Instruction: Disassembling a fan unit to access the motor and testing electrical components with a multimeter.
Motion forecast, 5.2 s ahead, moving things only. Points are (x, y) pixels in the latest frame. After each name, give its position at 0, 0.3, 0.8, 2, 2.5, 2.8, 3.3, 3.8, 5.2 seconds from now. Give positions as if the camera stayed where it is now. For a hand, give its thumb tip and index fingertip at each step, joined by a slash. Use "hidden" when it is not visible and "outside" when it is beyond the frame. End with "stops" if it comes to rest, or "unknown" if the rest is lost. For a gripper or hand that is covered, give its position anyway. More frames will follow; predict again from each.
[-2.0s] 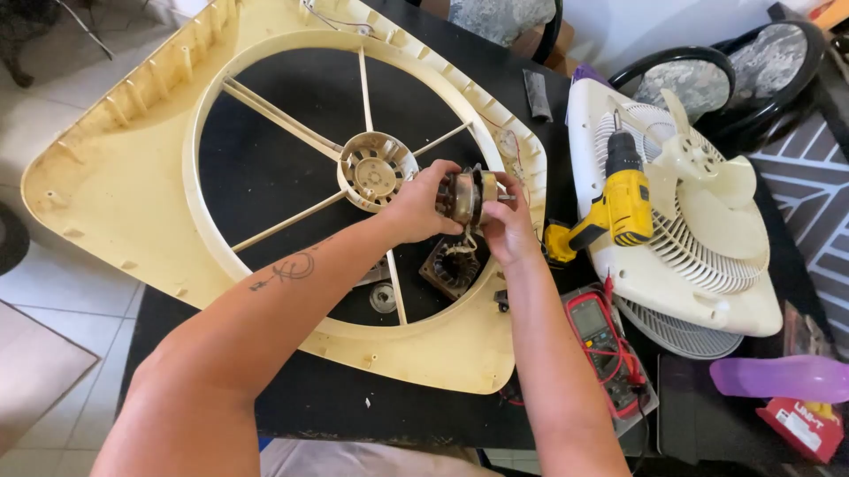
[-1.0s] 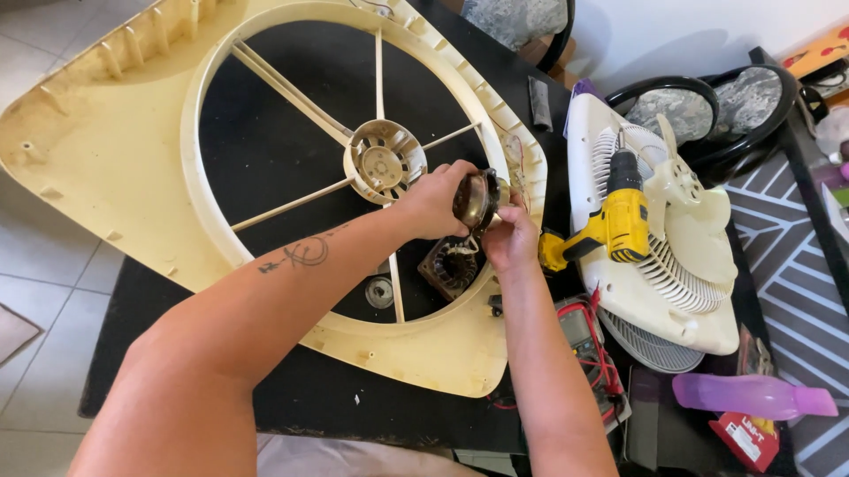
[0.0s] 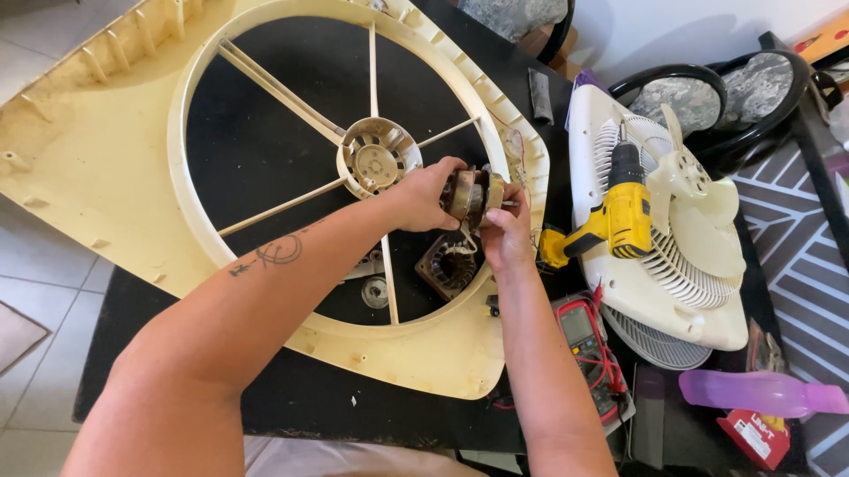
greenish metal motor end cover: (462, 195) (460, 193) (452, 188) (449, 193) (450, 192) (448, 191) (448, 190) (449, 196) (443, 205)
brass motor cover with rotor and shaft: (492, 199) (492, 197) (480, 190) (479, 194) (482, 194) (481, 192) (502, 185) (522, 197) (521, 209)
left hand: (455, 227)/(460, 168) (454, 225)/(460, 165) (452, 221)/(452, 162) (452, 231)/(462, 160) (454, 232)/(460, 159) (455, 229)/(456, 157) (448, 228)/(451, 156) (412, 207)/(463, 159) (413, 237)/(461, 173)
right hand: (482, 211)/(503, 197) (484, 210)/(507, 197) (496, 190)/(491, 184) (499, 188)/(494, 189) (499, 189)/(495, 191) (499, 186)/(495, 188) (521, 181)/(517, 182) (545, 192)/(538, 194) (539, 203)/(537, 203)

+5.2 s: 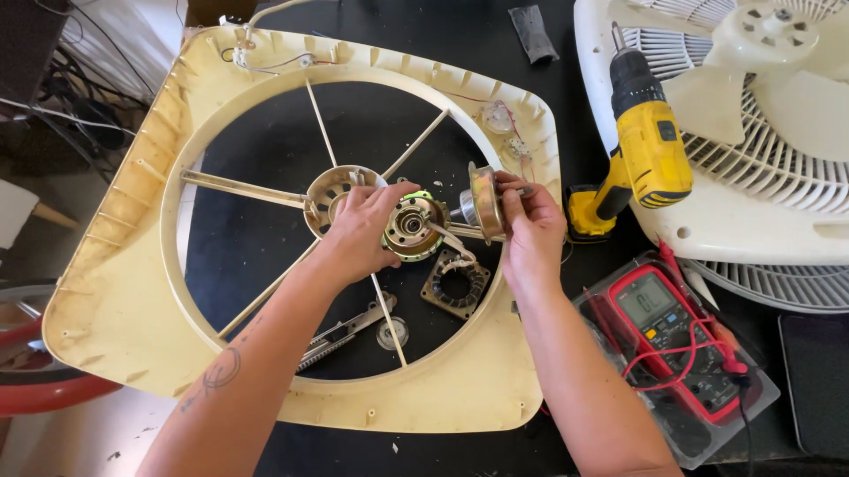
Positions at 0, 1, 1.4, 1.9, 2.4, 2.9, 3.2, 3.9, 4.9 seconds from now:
brass motor cover with rotor and shaft: (486, 203) (488, 202) (496, 198) (480, 216) (352, 292) (319, 291) (310, 304) (293, 313) (298, 310)
left hand: (394, 271)/(414, 188) (403, 268)/(406, 173) (392, 282)/(390, 200) (294, 367)/(280, 341) outside/(306, 455) outside outside outside/(316, 460) (395, 356)/(399, 337)
right hand: (505, 187)/(502, 189) (508, 185)/(505, 187) (514, 183)/(509, 187) (489, 207)/(489, 199) (332, 276)/(331, 275) (305, 276)/(316, 288) (293, 298)/(300, 301) (292, 331)/(303, 287) (481, 283)/(467, 267)

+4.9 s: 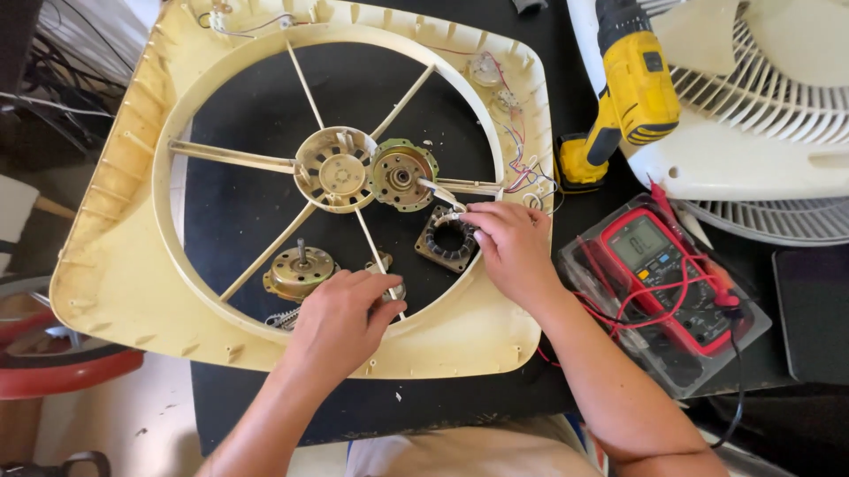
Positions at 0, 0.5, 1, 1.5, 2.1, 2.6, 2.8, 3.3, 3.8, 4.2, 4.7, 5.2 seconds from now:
square motor stator with white leads: (447, 238) (451, 239) (452, 238) (454, 240) (453, 241) (455, 240) (455, 241) (456, 245) (450, 245) (440, 247) stops
left hand: (396, 303)/(399, 286) (417, 249)/(434, 226) (424, 238)/(443, 207) (425, 256)/(450, 227) (424, 258)/(446, 226) (423, 256)/(447, 222) (422, 256)/(447, 220) (440, 227)/(467, 197) (431, 229)/(442, 222) (416, 235)/(427, 228) (410, 235)/(420, 231) (416, 209)/(430, 203)
right hand: (478, 233)/(463, 218) (477, 238)/(463, 219) (481, 241)/(465, 217) (481, 239)/(467, 218) (478, 240)/(466, 219) (480, 241)/(467, 218) (480, 241)/(466, 219) (475, 249)/(462, 236) (467, 252)/(472, 219) (450, 245)/(456, 217) (441, 253)/(441, 223) (433, 261)/(438, 231)

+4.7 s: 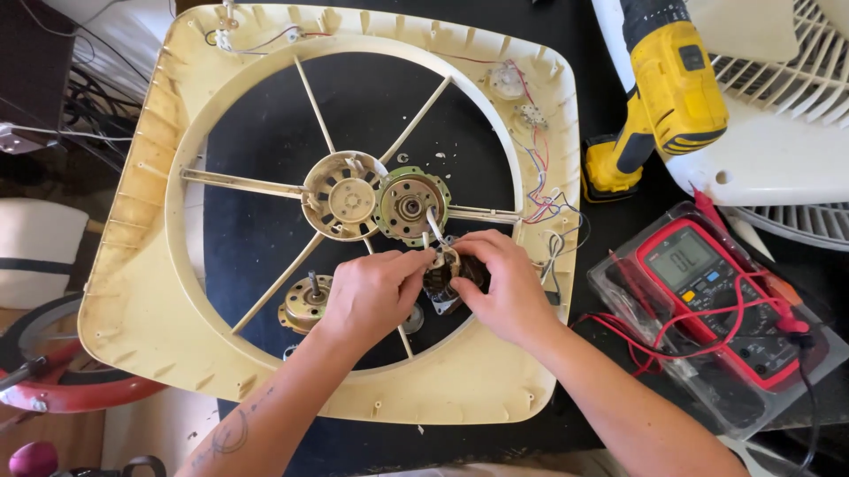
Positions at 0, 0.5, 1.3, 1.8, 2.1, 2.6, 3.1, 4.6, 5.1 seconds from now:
left hand: (418, 267)/(429, 261) (424, 238)/(439, 230) (440, 229)/(444, 231) (446, 226)/(445, 231) (448, 233)/(443, 228) (452, 229)/(457, 232) (449, 229)/(456, 235) (440, 259)/(442, 259) (424, 268)/(424, 266)
right hand: (453, 283)/(452, 251) (445, 292)/(449, 260) (452, 253)/(459, 247) (462, 248)/(469, 243) (464, 247)/(468, 242) (465, 245)/(468, 240) (465, 245)/(468, 240) (473, 240)/(464, 240) (451, 280)/(447, 248)

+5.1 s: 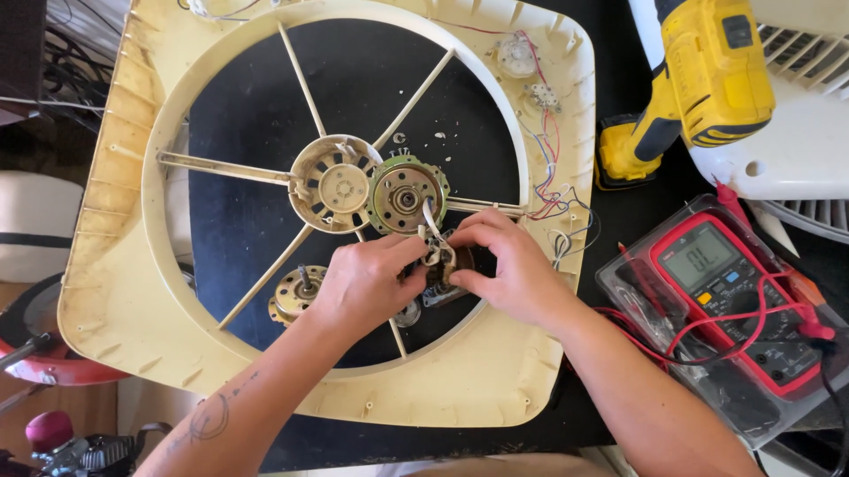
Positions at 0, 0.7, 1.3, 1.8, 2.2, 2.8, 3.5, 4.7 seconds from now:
left hand: (423, 264)/(422, 262) (451, 290)/(437, 251) (448, 281)/(433, 244) (446, 283)/(429, 247) (444, 285)/(428, 240) (423, 219)/(436, 225) (412, 220)/(424, 230) outside/(346, 407)
right hand: (451, 278)/(447, 244) (447, 274)/(454, 242) (444, 265)/(454, 237) (450, 253)/(439, 233) (438, 256)/(439, 238) (436, 264)/(441, 247) (430, 269)/(429, 253) (308, 379)/(286, 314)

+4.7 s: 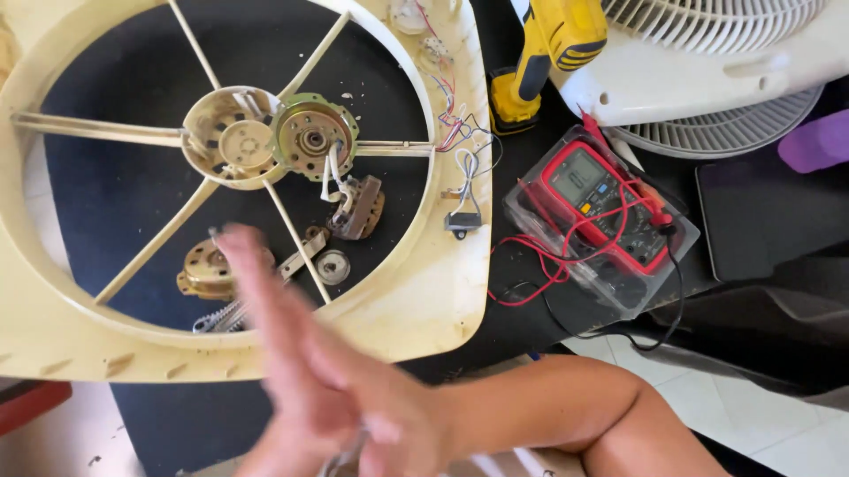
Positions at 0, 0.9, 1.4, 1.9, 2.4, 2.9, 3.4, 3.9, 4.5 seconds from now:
yellow cordless drill: (564, 29) (564, 29) (564, 29) (564, 29) (535, 8) outside (276, 224) (395, 314) (421, 283)
left hand: (358, 414)/(282, 277) outside/(391, 428) (510, 273)/(509, 243) (554, 100)/(500, 33) (545, 70)/(521, 17) (571, 1)/outside (211, 204)/(263, 189) (357, 363)/(379, 318) (377, 330)/(401, 285)
right hand: (235, 319)/(201, 248) outside/(382, 408) unknown

